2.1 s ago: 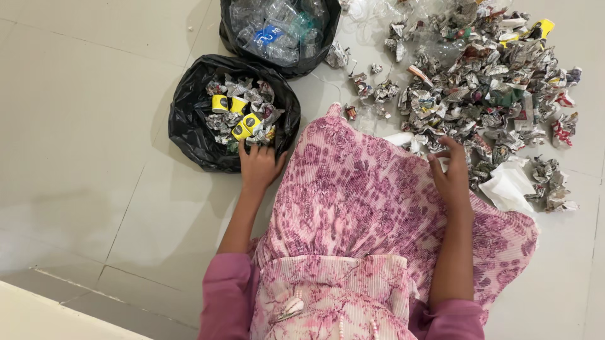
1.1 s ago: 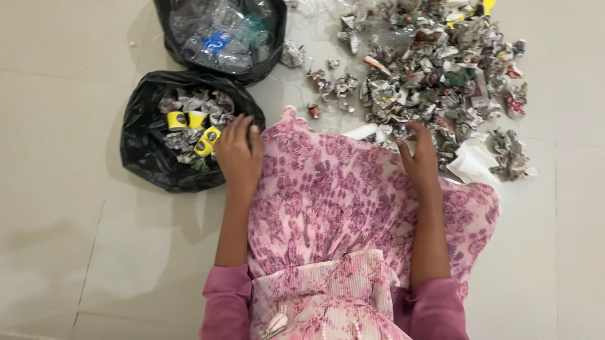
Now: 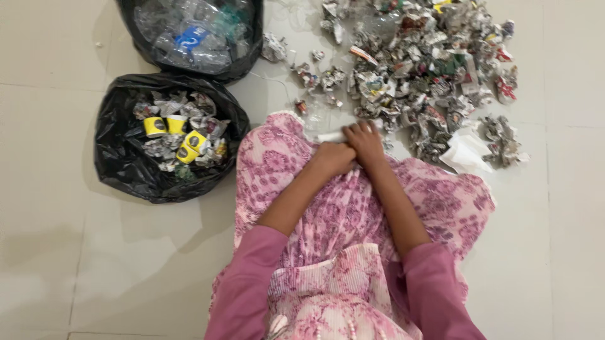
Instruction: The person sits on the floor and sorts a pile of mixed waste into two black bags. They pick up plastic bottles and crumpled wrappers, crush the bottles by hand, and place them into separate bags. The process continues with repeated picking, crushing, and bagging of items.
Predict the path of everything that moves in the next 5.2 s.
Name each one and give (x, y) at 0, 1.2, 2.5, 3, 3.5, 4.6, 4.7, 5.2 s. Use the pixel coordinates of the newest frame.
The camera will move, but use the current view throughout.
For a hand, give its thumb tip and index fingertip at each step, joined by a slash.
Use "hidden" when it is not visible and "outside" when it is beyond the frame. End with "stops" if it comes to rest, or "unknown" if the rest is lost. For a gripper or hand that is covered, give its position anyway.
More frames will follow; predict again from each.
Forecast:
white tissue paper: (331, 137) (353, 119) (360, 135) (319, 154) (144, 147) (198, 174) stops
left hand: (347, 165)/(343, 162) (351, 109)/(363, 109) (341, 109)/(364, 104) (362, 117)/(367, 119) (360, 121)/(369, 125) (359, 122)/(373, 129) (359, 121)/(373, 127) (359, 127)/(360, 123)
right hand: (351, 138)/(346, 128) (339, 154)/(352, 123) (351, 144)/(362, 129) (315, 151)/(322, 140) (141, 149)/(127, 130) (197, 165)/(189, 169) (199, 164)/(193, 170) (231, 155)/(207, 145)

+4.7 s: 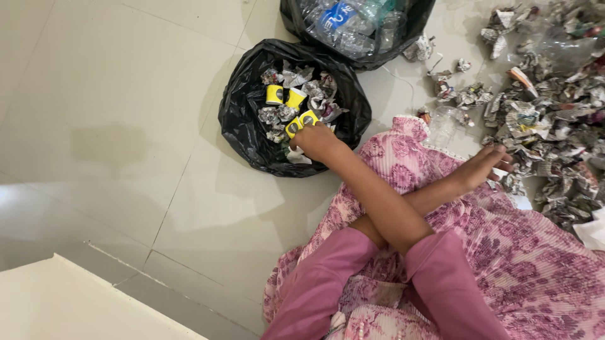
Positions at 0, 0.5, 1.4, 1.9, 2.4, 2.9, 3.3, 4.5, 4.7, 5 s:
clear plastic cup: (442, 127) (442, 127) (454, 112) (463, 109) (537, 142) (559, 153) (558, 158) (570, 166) (566, 165) (574, 176)
left hand: (503, 146)/(512, 156) (513, 157)/(509, 151) (474, 126)/(459, 112) (487, 124)/(466, 102) (572, 143)/(545, 118) (580, 134)/(571, 124) (579, 137)/(570, 127) (582, 157)/(592, 139) (578, 169)/(596, 144) (586, 182)/outside
right hand: (306, 146)/(297, 150) (382, 160)/(367, 146) (558, 198)/(574, 178) (523, 191)/(524, 181) (539, 175)/(539, 161) (543, 180)/(541, 160) (543, 184)/(543, 163) (584, 200)/(568, 166) (602, 197)/(592, 169) (590, 205)/(577, 170)

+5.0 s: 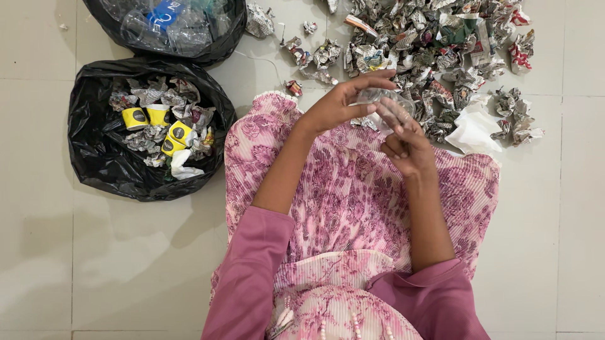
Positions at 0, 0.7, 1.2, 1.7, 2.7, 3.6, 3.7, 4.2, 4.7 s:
clear plastic cup: (389, 107) (382, 104) (390, 112) (388, 115) (389, 113) (386, 118) (386, 118) (387, 121) (389, 125)
left hand: (378, 111)/(391, 86) (375, 117)/(390, 77) (373, 122)/(392, 88) (374, 95)/(386, 86) (372, 90)/(392, 83) (376, 101)/(393, 92) (374, 102)/(394, 94) (367, 108)/(393, 95) (371, 109)/(392, 100)
right hand: (396, 128)/(386, 102) (391, 127)/(381, 106) (390, 128)/(388, 100) (385, 148)/(380, 100) (371, 141)/(378, 109) (384, 149)/(380, 111) (384, 149)/(380, 110) (408, 136)/(380, 107) (407, 144)/(382, 105)

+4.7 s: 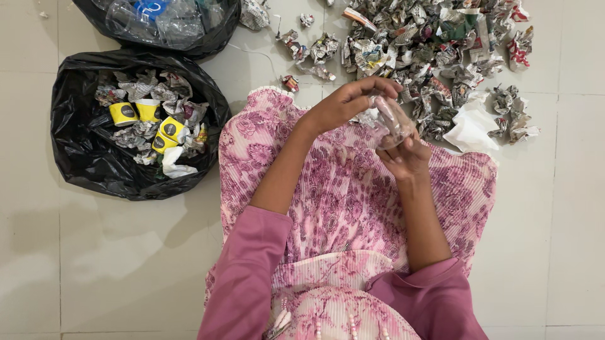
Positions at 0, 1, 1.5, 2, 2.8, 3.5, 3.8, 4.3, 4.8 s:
clear plastic cup: (389, 122) (394, 124) (391, 110) (389, 111) (390, 111) (393, 119) (389, 125) (389, 127) (377, 126)
left hand: (372, 105)/(393, 95) (374, 108)/(397, 100) (380, 96)/(396, 72) (381, 117)/(399, 77) (379, 112)/(390, 90) (381, 124)/(397, 91) (370, 123)/(393, 91) (373, 125)/(396, 95) (368, 95)/(398, 97)
right hand: (407, 141)/(381, 100) (399, 154)/(385, 100) (394, 133)/(380, 100) (395, 130)/(384, 108) (388, 127)/(382, 112) (426, 128)/(382, 105) (423, 157)/(389, 118) (421, 161)/(382, 103) (371, 162)/(375, 106)

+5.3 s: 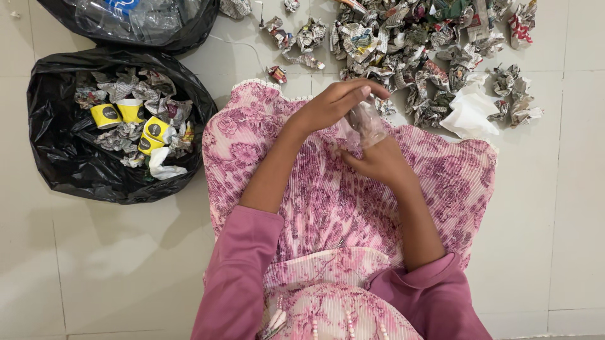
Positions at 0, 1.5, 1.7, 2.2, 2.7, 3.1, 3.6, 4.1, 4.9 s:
clear plastic cup: (363, 125) (369, 116) (371, 111) (390, 80) outside outside outside (159, 5) (159, 5)
left hand: (368, 91)/(385, 96) (365, 86)/(381, 89) (362, 77)/(378, 78) (371, 87)/(375, 64) (222, 46)/(187, 20) (202, 45)/(181, 30) (208, 36)/(174, 18) (208, 32)/(169, 23) (230, 35)/(168, 5)
right hand: (341, 153)/(353, 111) (348, 136)/(359, 99) (351, 134)/(356, 107) (385, 107)/(424, 86) (290, 21)/outside (172, 12)/outside (177, 12)/outside (180, 9)/outside (275, 76)/(263, 43)

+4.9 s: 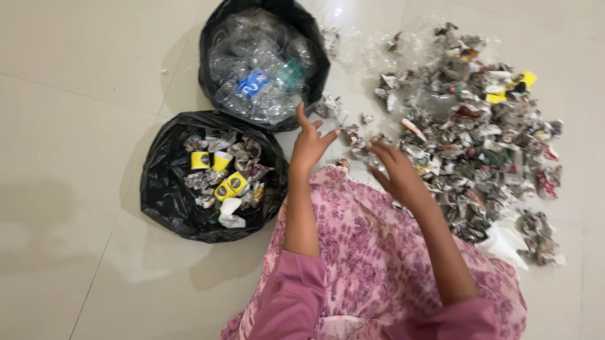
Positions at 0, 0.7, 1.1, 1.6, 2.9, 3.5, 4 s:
clear plastic cup: hidden (377, 72) (377, 72) (392, 66) (448, 194) (452, 200) (457, 205)
left hand: (338, 132)/(300, 103) (359, 139)/(362, 98) (397, 100)/(415, 78) (398, 71)/(406, 54) (437, 174)/(438, 172) (443, 186)/(448, 178) (445, 196)/(457, 180)
right hand: (370, 171)/(370, 146) (434, 208)/(455, 186) (433, 207)/(450, 186) (426, 210)/(441, 188) (435, 209)/(443, 192) (447, 212)/(448, 187) (457, 218)/(453, 186)

